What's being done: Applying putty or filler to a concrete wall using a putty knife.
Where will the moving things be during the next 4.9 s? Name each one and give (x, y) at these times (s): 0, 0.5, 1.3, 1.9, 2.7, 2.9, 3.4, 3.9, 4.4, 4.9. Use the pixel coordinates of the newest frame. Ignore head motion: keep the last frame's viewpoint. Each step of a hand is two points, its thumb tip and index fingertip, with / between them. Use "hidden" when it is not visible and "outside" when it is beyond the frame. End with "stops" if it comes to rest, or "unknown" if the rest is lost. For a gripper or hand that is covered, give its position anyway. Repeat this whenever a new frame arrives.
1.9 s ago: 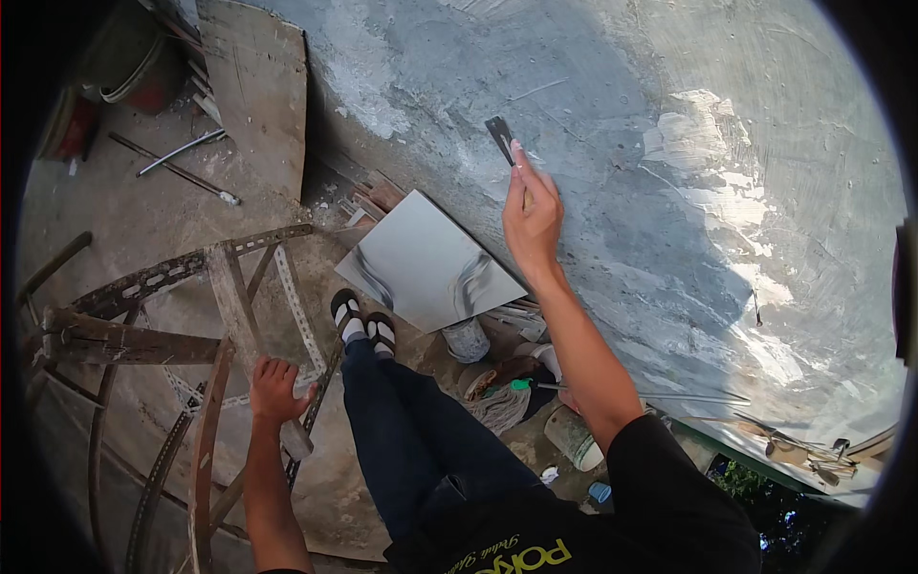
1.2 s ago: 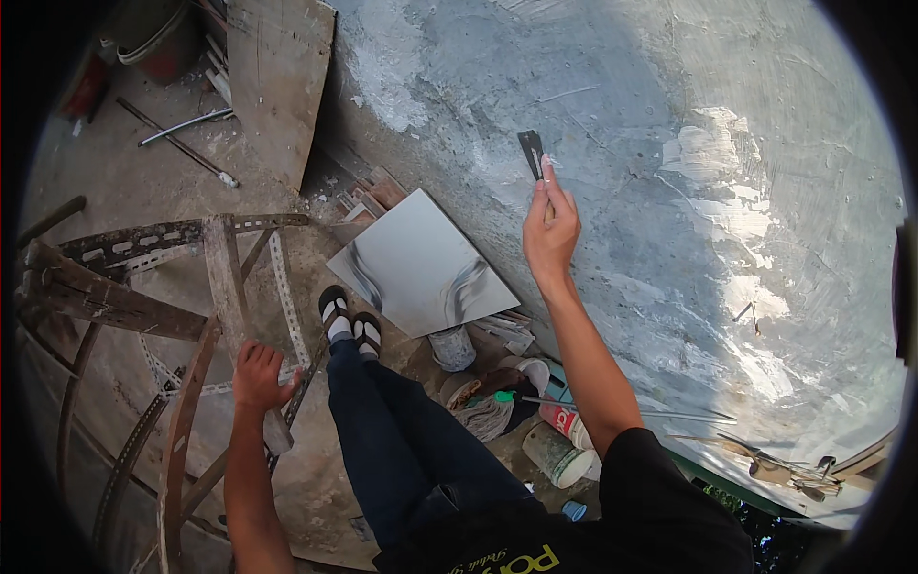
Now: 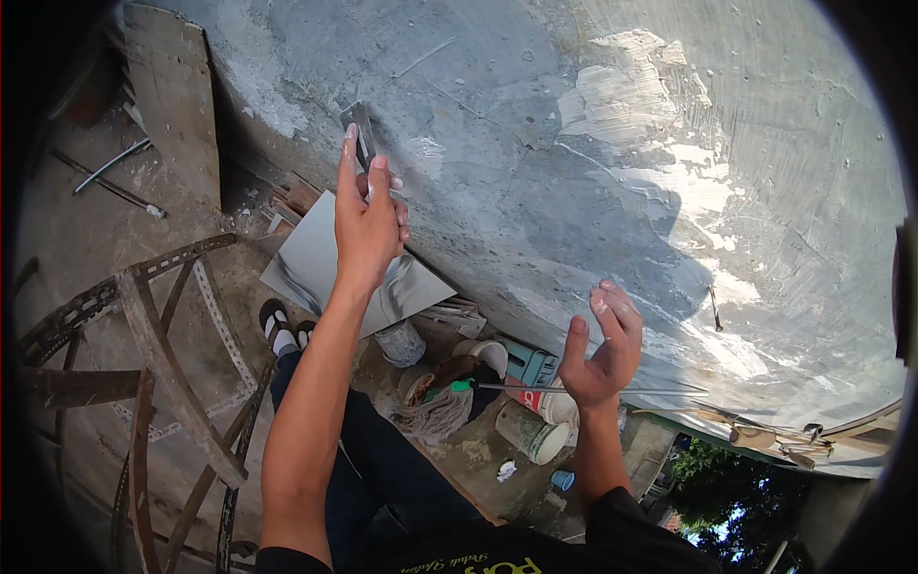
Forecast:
metal putty knife with wooden handle: (366, 161) (403, 145) (403, 144) (407, 162) (393, 160) (339, 111) (371, 143) (374, 145) (327, 112) (341, 121)
left hand: (386, 158)/(352, 133) (424, 157)/(394, 129) (424, 157)/(392, 125) (426, 167)/(391, 134) (406, 167)/(381, 142) (355, 121)/(328, 101) (391, 151)/(359, 129) (387, 154)/(365, 131) (339, 115)/(319, 103) (357, 126)/(345, 117)
right hand: (583, 312)/(597, 291) (642, 242)/(651, 234) (653, 246)/(660, 237) (659, 253)/(666, 246) (661, 251)/(668, 240) stops

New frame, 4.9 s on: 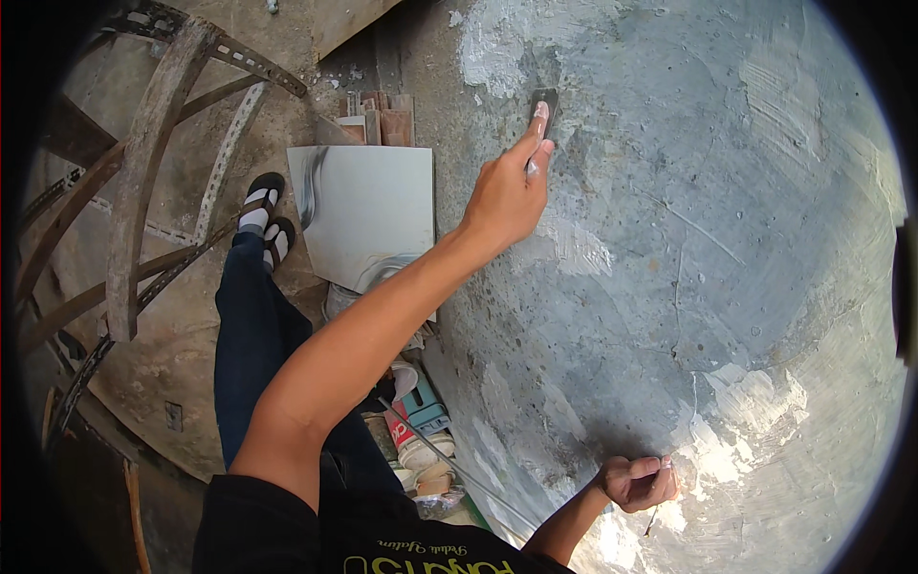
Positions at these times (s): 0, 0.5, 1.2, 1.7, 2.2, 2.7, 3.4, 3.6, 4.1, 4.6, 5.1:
metal putty knife with wooden handle: (538, 133) (519, 146) (521, 163) (520, 187) (523, 186) (518, 137) (554, 230) (557, 192) (573, 234) (576, 117) (577, 143)
left hand: (550, 157)/(538, 131) (530, 166)/(520, 132) (530, 185)/(527, 145) (528, 189)/(524, 151) (531, 206)/(529, 168) (530, 150)/(522, 119) (566, 249)/(559, 204) (567, 214)/(558, 165) (577, 261)/(577, 208) (587, 144)/(579, 95) (593, 163)/(579, 128)

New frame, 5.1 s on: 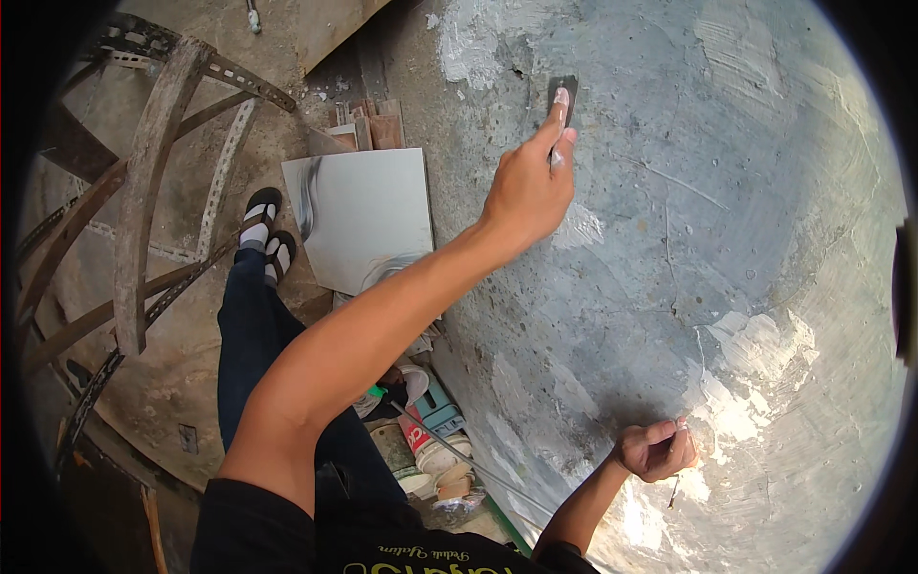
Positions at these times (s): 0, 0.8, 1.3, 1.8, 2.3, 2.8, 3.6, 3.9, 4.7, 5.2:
metal putty knife with wooden handle: (558, 123) (588, 201) (586, 137) (591, 184) (559, 189) (557, 155) (562, 195) (582, 193) (594, 250) (566, 188)
left hand: (574, 139)/(559, 109) (591, 220)/(586, 167) (601, 152)/(586, 105) (597, 208)/(591, 159) (569, 209)/(560, 163) (564, 176)/(554, 131) (576, 212)/(567, 166) (591, 233)/(584, 181) (605, 259)/(599, 207) (581, 224)/(571, 175)

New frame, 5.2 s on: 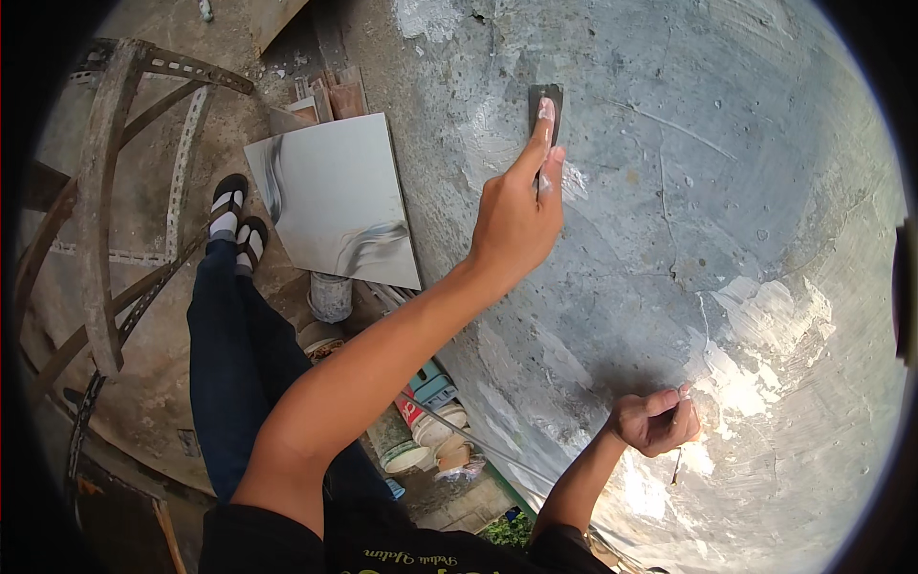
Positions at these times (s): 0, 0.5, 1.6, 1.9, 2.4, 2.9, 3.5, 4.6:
metal putty knife with wooden handle: (544, 141) (562, 220) (572, 249) (567, 247) (563, 215) (558, 213) (555, 240) (552, 214)
left hand: (563, 179)/(548, 126) (571, 234)/(561, 182) (586, 257)/(585, 206) (580, 257)/(570, 207) (581, 239)/(573, 187) (576, 243)/(567, 195) (576, 249)/(568, 198) (565, 238)/(555, 190)
right hand: (677, 392)/(688, 392) (681, 394)/(692, 396) (393, 404)/(403, 390) (366, 415)/(374, 401) (365, 426)/(372, 413) (370, 426)/(378, 413) (375, 424)/(382, 411) (384, 418)/(392, 404)

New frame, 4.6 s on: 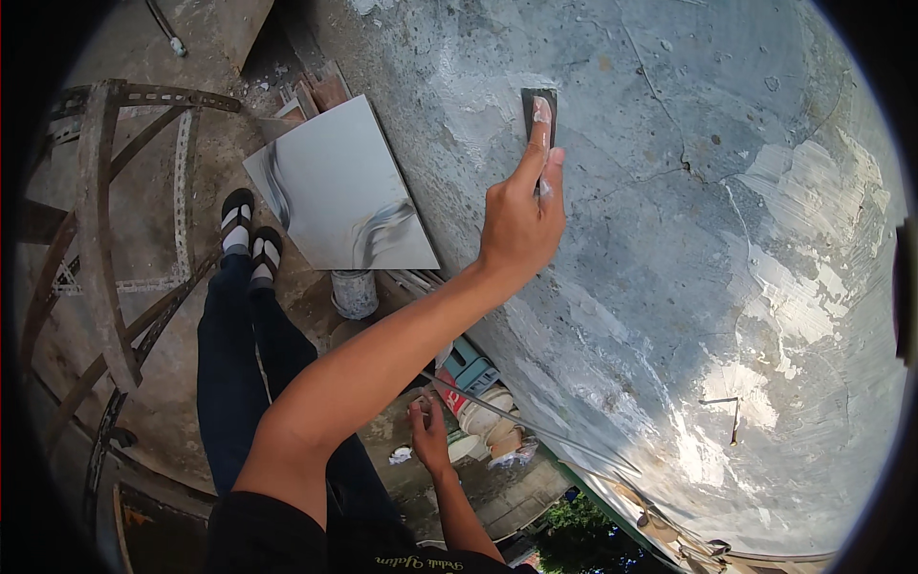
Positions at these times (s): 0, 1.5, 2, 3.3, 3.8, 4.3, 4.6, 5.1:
metal putty knife with wooden handle: (541, 145) (510, 154) (517, 171) (608, 168) (606, 167) (619, 163) (610, 150) (657, 158)
left hand: (561, 169)/(539, 120) (534, 159)/(510, 101) (539, 186)/(519, 149) (626, 209)/(620, 150) (623, 191)/(622, 130) (631, 171)/(617, 108) (627, 168)/(611, 108) (656, 198)/(670, 126)
right hand: (412, 406)/(421, 391) (407, 410)/(413, 397) (399, 418)/(408, 403) (413, 421)/(422, 401) (404, 423)/(415, 403) (404, 419)/(416, 401) stops

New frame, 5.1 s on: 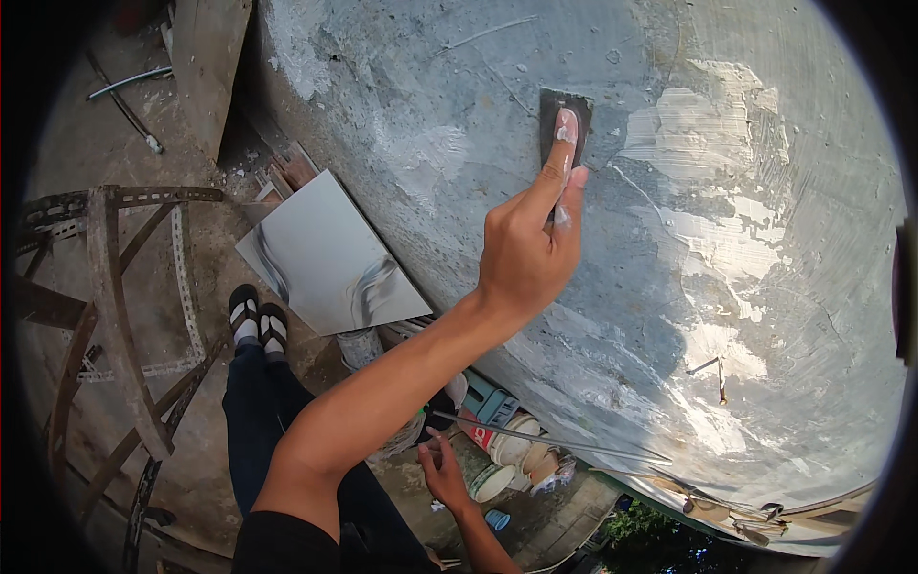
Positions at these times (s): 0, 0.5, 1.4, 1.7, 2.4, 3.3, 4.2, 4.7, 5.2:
metal putty knife with wooden handle: (559, 165) (552, 191) (549, 186) (555, 182) (548, 185) (546, 231) (502, 260) (509, 258) (514, 275)
left hand: (571, 199)/(560, 134) (560, 216)/(571, 158) (554, 213)/(573, 152) (563, 208)/(579, 145) (553, 217)/(569, 159) (550, 252)/(562, 206) (514, 263)/(493, 222) (525, 268)/(504, 227) (533, 283)/(502, 238)
right hand: (420, 449)/(428, 430) (418, 454)/(426, 435) (413, 454)/(422, 436) (410, 464)/(418, 447) (411, 465)/(420, 448) (409, 456)/(417, 439) (409, 455)/(418, 440) (416, 456)/(424, 440) (415, 464)/(423, 446)

